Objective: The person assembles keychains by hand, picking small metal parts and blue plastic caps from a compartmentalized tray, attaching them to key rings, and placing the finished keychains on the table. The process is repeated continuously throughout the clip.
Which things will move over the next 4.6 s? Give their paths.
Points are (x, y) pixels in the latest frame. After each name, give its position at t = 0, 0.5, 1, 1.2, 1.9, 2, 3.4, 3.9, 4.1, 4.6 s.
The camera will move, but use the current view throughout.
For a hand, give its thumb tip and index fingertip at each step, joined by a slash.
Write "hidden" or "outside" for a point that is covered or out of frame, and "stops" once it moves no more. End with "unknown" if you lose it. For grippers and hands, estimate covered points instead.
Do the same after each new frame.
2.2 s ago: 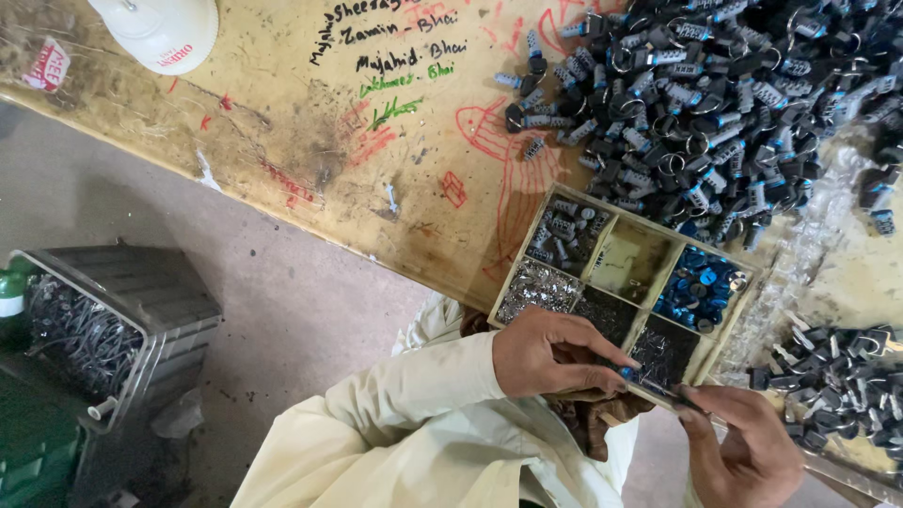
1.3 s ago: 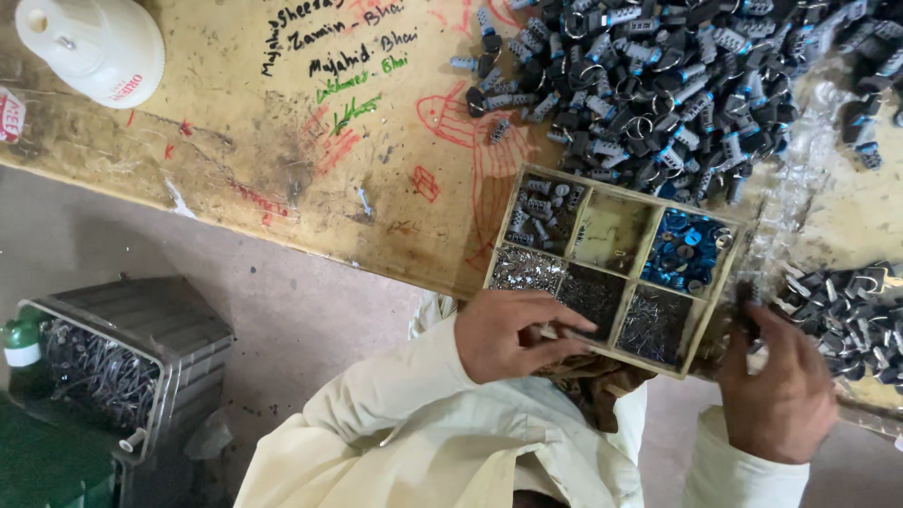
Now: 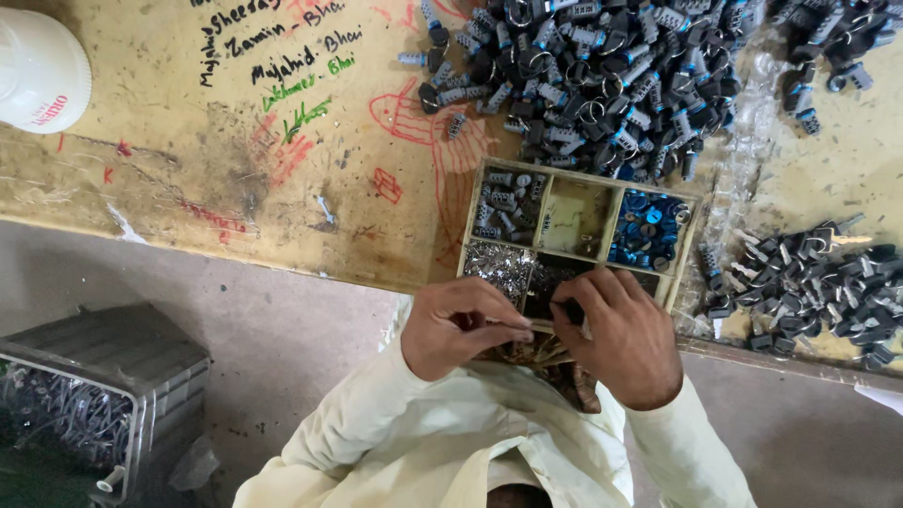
small metal shutter piece: hidden (539, 316) (570, 319) (576, 323) (544, 317) (518, 301) (577, 331) (574, 335) (572, 338) (571, 328)
left hand: (518, 336)/(518, 322) (530, 323)/(533, 309) (555, 325)/(561, 310) (561, 325)/(572, 314) (533, 323)/(537, 310) (506, 306)/(508, 294) (563, 333)/(575, 324) (555, 334)/(567, 325) stops
right hand: (556, 310)/(561, 294) (559, 320)/(563, 305) (584, 331)/(591, 322) (591, 339)/(594, 329) (628, 321)/(635, 320) (594, 310)/(602, 303) (587, 349)/(589, 341) (587, 343)/(584, 347) (577, 347)/(581, 345) (581, 345)/(587, 335)

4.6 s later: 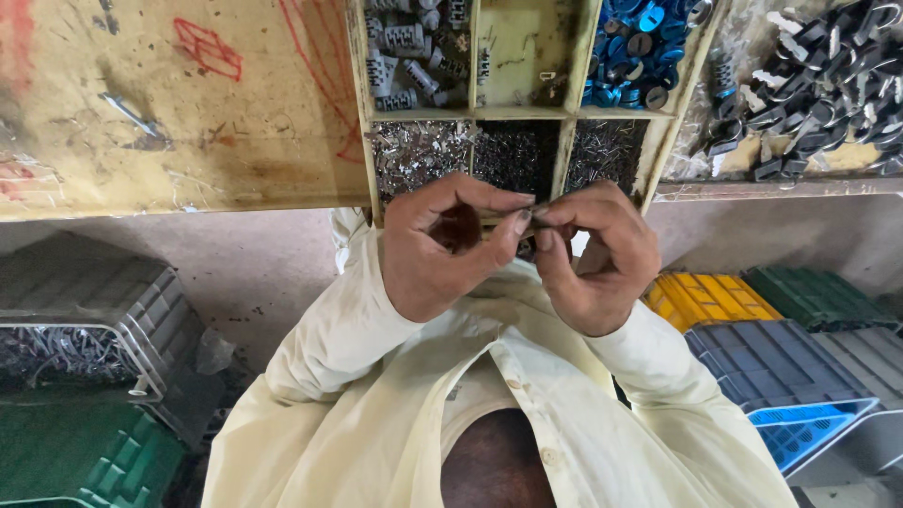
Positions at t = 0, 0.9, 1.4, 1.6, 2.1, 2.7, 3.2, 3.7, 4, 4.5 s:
grey slotted lock cylinder: hidden hidden hidden hidden hidden hidden hidden hidden (387, 74) (539, 236)
small metal shutter piece: (531, 213) (542, 223) (529, 225) (536, 239) (557, 218) (533, 215) (507, 213) (421, 233) (407, 227) (523, 236)
left hand: (518, 229)/(519, 211) (520, 231)/(533, 212) (514, 245)/(517, 218) (523, 250)/(534, 234) (536, 219)/(558, 218) (510, 222)/(532, 211) (490, 221)/(508, 205) (410, 240)/(421, 228) (404, 235)/(392, 218) (510, 247)/(506, 233)
right hand: (547, 226)/(555, 215) (565, 230)/(559, 227) (566, 204)/(597, 191) (591, 183)/(598, 175) (564, 227)/(592, 220) (543, 225)/(573, 215) (517, 223)/(538, 218) (429, 211)/(417, 181) (398, 79)/(398, 50) (544, 247)/(570, 220)

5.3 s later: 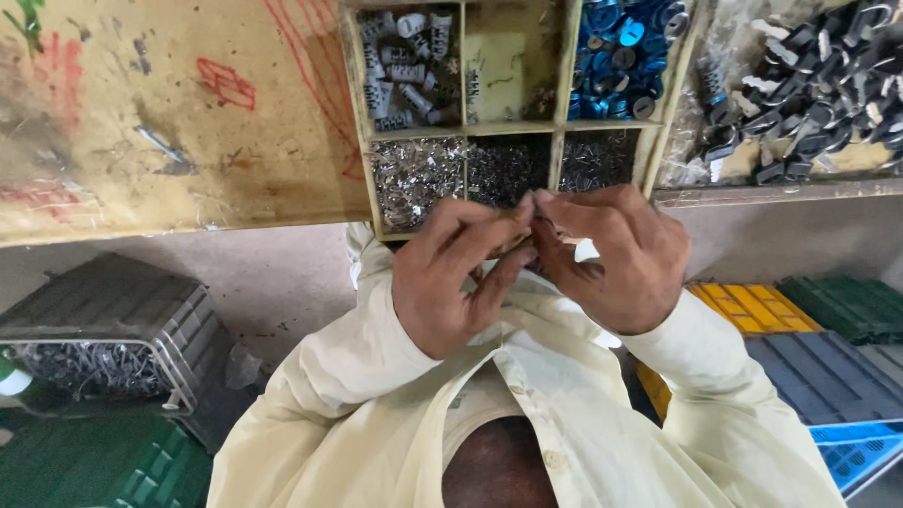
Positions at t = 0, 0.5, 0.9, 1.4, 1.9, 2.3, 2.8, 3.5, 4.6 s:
grey lock cylinder with blue cap: (713, 82) (713, 82) (713, 82) (713, 82) (713, 82) (713, 82) (713, 82) (713, 82) (601, 159)
black keys on a ring: (721, 135) (721, 135) (721, 135) (721, 135) (721, 135) (721, 135) (721, 135) (721, 135) (607, 221)
grey slotted lock cylinder: (522, 245) (516, 246) (560, 249) (553, 245) (548, 244) (525, 232) (529, 226) hidden (545, 245)
round blue cap: hidden hidden hidden (626, 114) (660, 122) (554, 221) (552, 208) (532, 299) (558, 248)
left hand: (520, 257)/(519, 219) (508, 276)/(518, 245) (545, 271)/(567, 236) (535, 264)/(554, 233) (533, 267)/(553, 230) (507, 240)/(541, 207) (518, 244)/(537, 211) (518, 319)/(537, 294) (542, 259)/(559, 234)
right hand: (544, 223)/(551, 209) (619, 88)/(631, 70) (647, 109)/(663, 107) (645, 124)/(655, 116) (653, 150)/(685, 132) (560, 227)/(568, 194) (555, 220)/(574, 187) (544, 290)/(555, 276) (597, 251)/(647, 226)

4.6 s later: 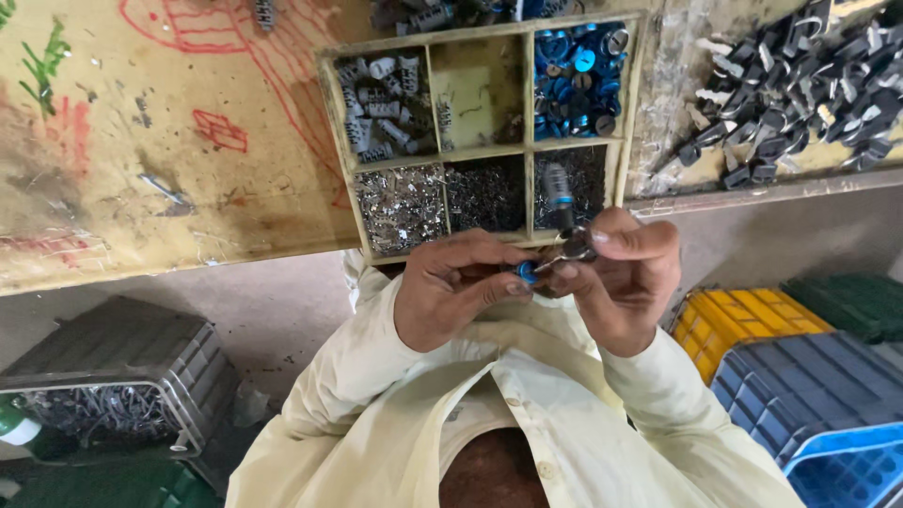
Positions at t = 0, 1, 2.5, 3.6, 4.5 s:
small metal shutter piece: hidden hidden (500, 243) (490, 254) (526, 243)
left hand: (511, 285)/(526, 259) (408, 271)/(395, 256) (482, 257)/(491, 235) (481, 269)/(484, 253) (507, 246)/(526, 238)
right hand: (565, 272)/(607, 246) (460, 218)/(454, 201) (530, 244)/(525, 240) (573, 202)/(581, 201) (529, 242)/(553, 245)

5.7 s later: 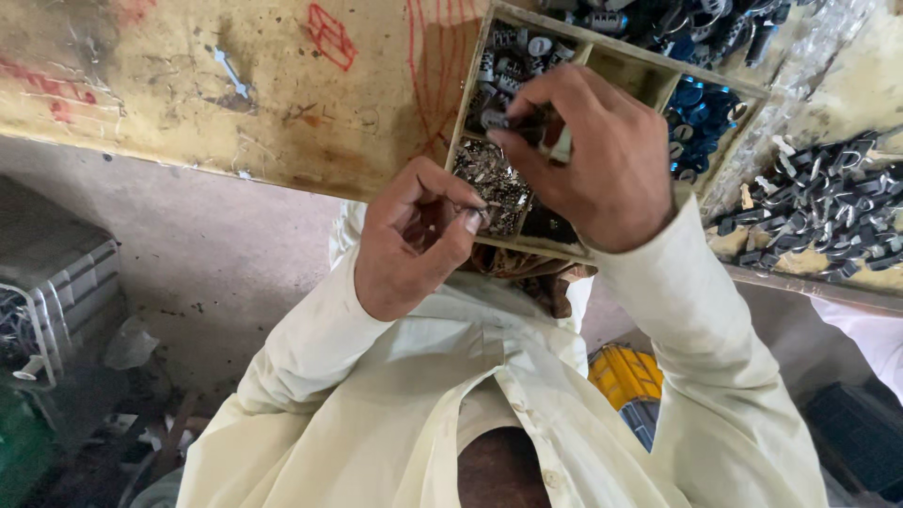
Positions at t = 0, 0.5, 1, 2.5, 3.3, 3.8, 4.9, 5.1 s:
grey slotted lock cylinder: (497, 121) (553, 273) (542, 268) (574, 266) (571, 272) (570, 276) hidden hidden
round blue cap: hidden hidden hidden (583, 255) (593, 302) (590, 284) hidden hidden
black keys on a ring: hidden hidden hidden hidden hidden (741, 257) (759, 226) (756, 227)
small metal shutter piece: (480, 212) (565, 263) (554, 259) hidden hidden hidden hidden hidden
left hand: (479, 216)/(471, 207) (558, 276)/(550, 260) (548, 276)/(538, 257) (605, 278)/(622, 246) (614, 319)/(643, 287) (614, 294)/(631, 273) (581, 274)/(580, 251) (546, 219)/(546, 198)
right hand: (513, 147)/(541, 120) (578, 268)/(588, 255) (581, 265)/(585, 244) (631, 260)/(640, 244) (638, 301)/(642, 279) (745, 269)/(791, 259) (752, 229)/(786, 219) (755, 206)/(771, 198)

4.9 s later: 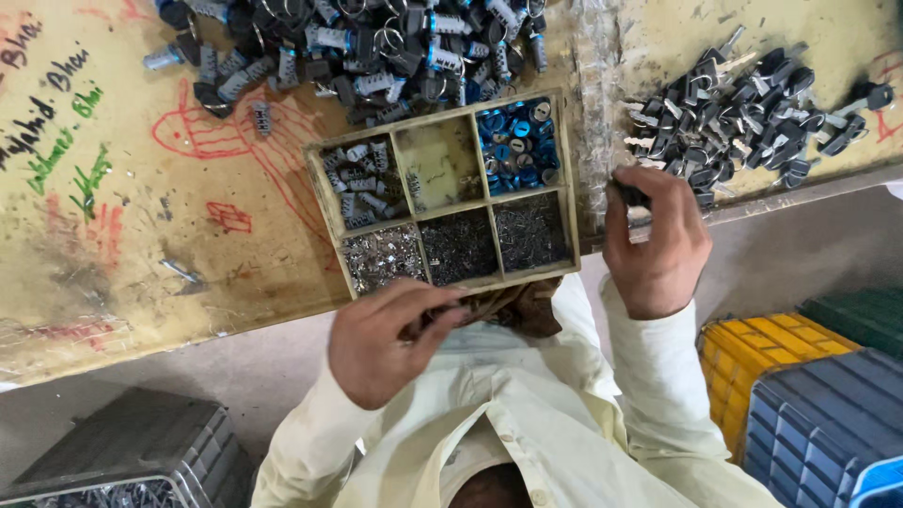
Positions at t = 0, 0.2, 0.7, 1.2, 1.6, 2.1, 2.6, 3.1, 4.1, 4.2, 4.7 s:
small metal shutter piece: hidden hidden (406, 315) (403, 293) (443, 285) (476, 281) (466, 296) (473, 299) (528, 270) (525, 272) (466, 308)
left hand: (458, 318)/(457, 297) (402, 289)/(392, 274) (405, 319)/(387, 311) (398, 302)/(395, 285) (427, 295)/(426, 279) (459, 289)/(466, 270) (458, 304)/(464, 293) (472, 308)/(468, 294) (511, 274)/(529, 266) (512, 278)/(524, 267) (459, 325)/(460, 306)
right hand: (611, 204)/(623, 185) (574, 194)/(576, 184) (447, 270)/(447, 254) (456, 289)/(458, 270) (473, 293)/(473, 275) (498, 284)/(494, 282) (501, 251)/(516, 243) (530, 254)/(533, 248) (536, 275)/(550, 273) (536, 278)/(552, 275) (484, 325)/(478, 313)

